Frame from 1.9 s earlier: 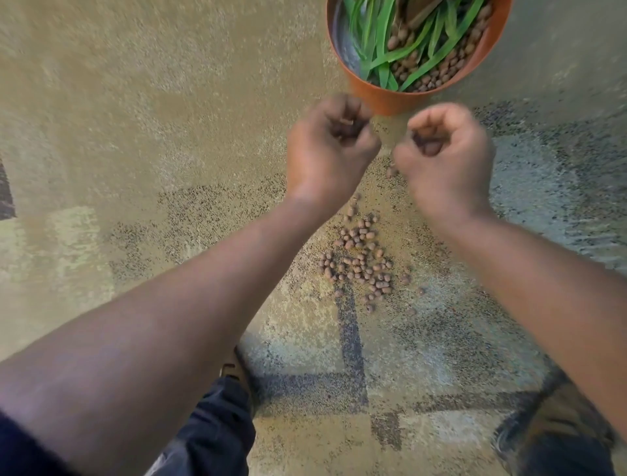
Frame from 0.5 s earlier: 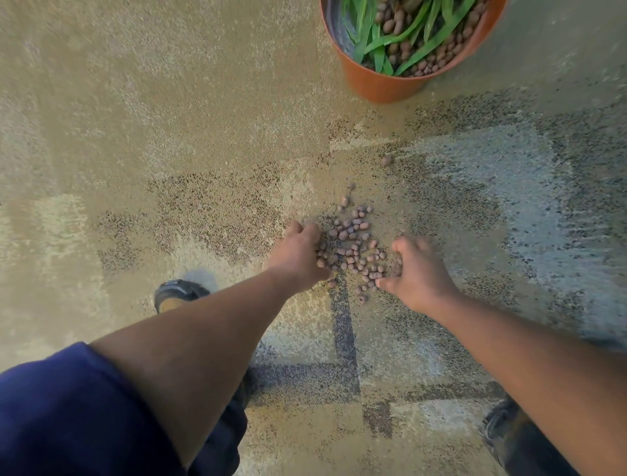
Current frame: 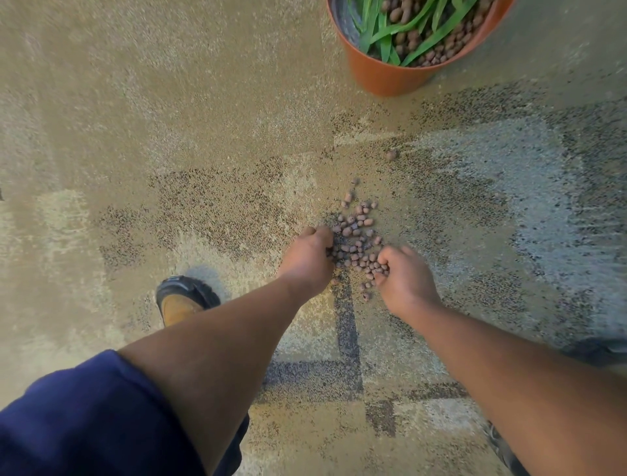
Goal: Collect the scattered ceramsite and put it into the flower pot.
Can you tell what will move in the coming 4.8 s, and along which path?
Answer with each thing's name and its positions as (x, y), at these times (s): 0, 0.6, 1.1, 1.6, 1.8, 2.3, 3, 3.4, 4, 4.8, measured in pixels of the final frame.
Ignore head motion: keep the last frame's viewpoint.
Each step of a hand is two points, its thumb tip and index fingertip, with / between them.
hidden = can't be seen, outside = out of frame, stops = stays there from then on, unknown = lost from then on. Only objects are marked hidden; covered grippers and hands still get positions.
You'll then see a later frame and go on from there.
handful of brown clay pebbles: (382, 268) (390, 257) hidden hidden hidden hidden hidden hidden hidden hidden
left hand: (326, 257)/(333, 249) (325, 252)/(331, 258) (369, 85)/(377, 75) (370, 38)/(381, 20) (378, 37)/(379, 13) (354, 121)/(352, 98) (340, 224)/(362, 203) (336, 225)/(352, 213) (365, 172)/(367, 172) (373, 47)/(375, 17)
right hand: (378, 275)/(379, 267) (381, 265)/(379, 261) (411, 95)/(417, 86) (419, 39)/(433, 23) (421, 45)/(435, 20) (411, 129)/(409, 111) (368, 234)/(370, 220) (388, 245)/(379, 229) (396, 204)/(397, 197) (429, 50)/(444, 22)

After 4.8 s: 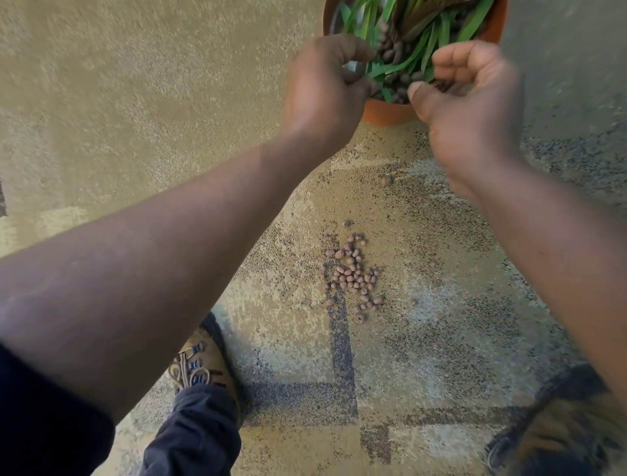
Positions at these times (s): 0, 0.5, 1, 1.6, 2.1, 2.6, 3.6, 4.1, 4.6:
left hand: (366, 85)/(368, 59) (332, 221)/(348, 188) (337, 223)/(350, 214) (338, 225)/(348, 228) (326, 244)/(336, 241) (325, 254)/(338, 249) (330, 247)/(341, 248) (351, 38)/(359, 27) (315, 79)/(321, 64)
right hand: (418, 90)/(432, 66) (374, 226)/(378, 173) (390, 194)/(380, 177) (367, 251)/(354, 233) (365, 255)/(357, 242) (369, 256)/(355, 239) (365, 246)/(367, 237) (387, 63)/(390, 59) (400, 92)/(389, 78)

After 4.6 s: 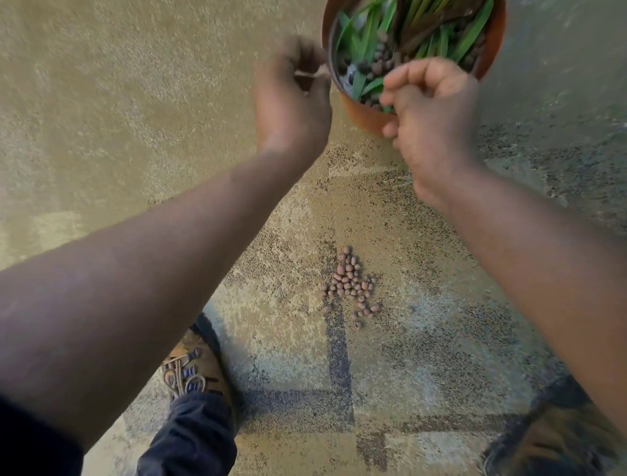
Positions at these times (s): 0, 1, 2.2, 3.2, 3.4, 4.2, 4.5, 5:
left hand: (313, 89)/(320, 75) (337, 270)/(345, 265) (362, 174)/(362, 158) (334, 144)/(337, 128) (333, 249)/(345, 223) (331, 292)/(339, 280) (333, 298)/(340, 283) (331, 298)/(337, 292)
right hand: (398, 105)/(388, 91) (370, 308)/(369, 284) (376, 198)/(387, 183) (393, 192)/(388, 178) (378, 255)/(369, 238) (381, 320)/(368, 297) (376, 323)/(363, 297) (371, 290)/(372, 291)

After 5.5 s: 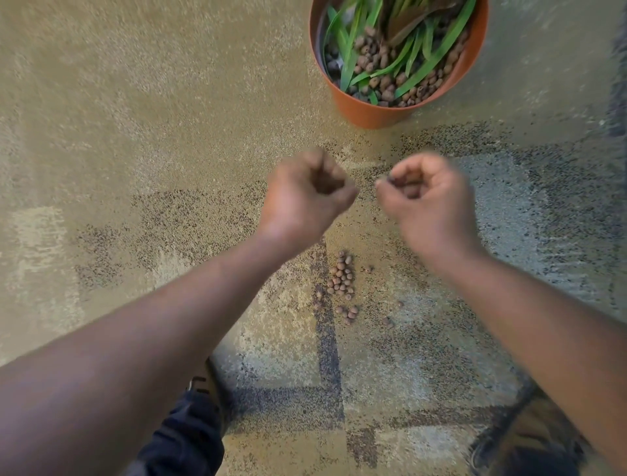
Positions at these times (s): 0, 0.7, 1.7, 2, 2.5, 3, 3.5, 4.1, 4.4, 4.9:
left hand: (348, 193)/(338, 190) (331, 47)/(329, 23) (328, 316)/(326, 278) (325, 319)/(328, 283) (323, 294)/(330, 290) (312, 279)/(322, 281) (341, 59)/(342, 51) (308, 138)/(321, 125) (335, 272)/(344, 237) (348, 320)/(358, 278)
right hand: (381, 187)/(390, 185) (367, 53)/(368, 42) (361, 302)/(360, 270) (347, 325)/(350, 290) (353, 325)/(342, 307) (355, 305)/(354, 310) (375, 77)/(388, 62) (384, 123)/(385, 108) (380, 271)/(373, 263) (379, 332)/(396, 309)

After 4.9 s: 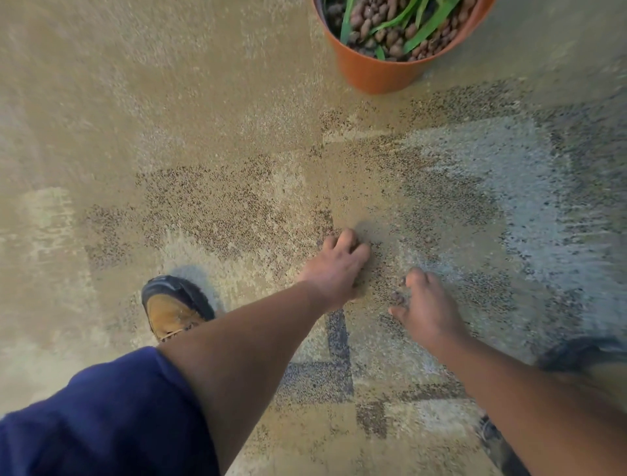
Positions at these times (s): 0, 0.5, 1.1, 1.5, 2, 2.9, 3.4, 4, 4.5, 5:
cluster of brown clay pebbles: (338, 249) (338, 249) (338, 249) (338, 249) (338, 249) (338, 249) (348, 267) (346, 254) hidden hidden
left hand: (356, 295)/(367, 253) (347, 284)/(371, 269) (353, 267)/(362, 276) (342, 225)/(350, 224) outside (342, 296)/(348, 242) (337, 282)/(353, 267) (345, 265)/(356, 262) (359, 78)/(358, 56) (330, 21)/outside
right hand: (389, 307)/(406, 284) (390, 301)/(392, 286) (380, 297)/(383, 288) (374, 254)/(381, 240) (392, 11)/outside (360, 292)/(370, 252) (364, 283)/(364, 260) (359, 270)/(362, 265) (373, 77)/(391, 61) (389, 49)/outside

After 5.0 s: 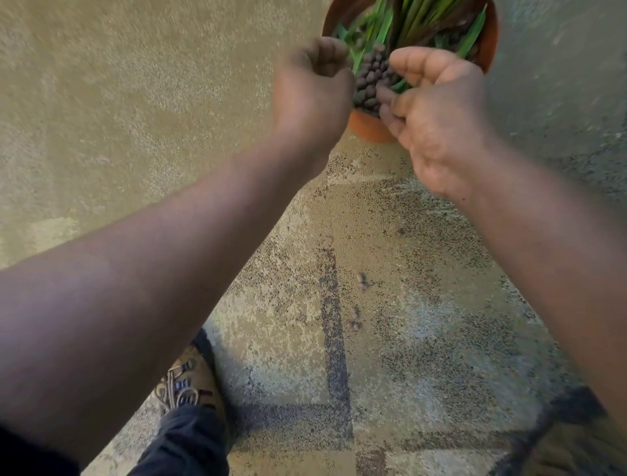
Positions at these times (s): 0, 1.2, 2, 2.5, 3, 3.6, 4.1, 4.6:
left hand: (339, 86)/(345, 65) (346, 318)/(351, 296) (351, 325)/(370, 318) (366, 176)/(366, 169) (340, 88)/(350, 61) (362, 347)/(366, 286) (302, 379)/(340, 362) (359, 408)/(349, 396)
right hand: (391, 112)/(388, 66) (358, 295)/(351, 278) (384, 317)/(370, 295) (380, 199)/(388, 184) (395, 121)/(392, 96) (372, 337)/(370, 290) (409, 363)/(390, 354) (386, 395)/(392, 402)

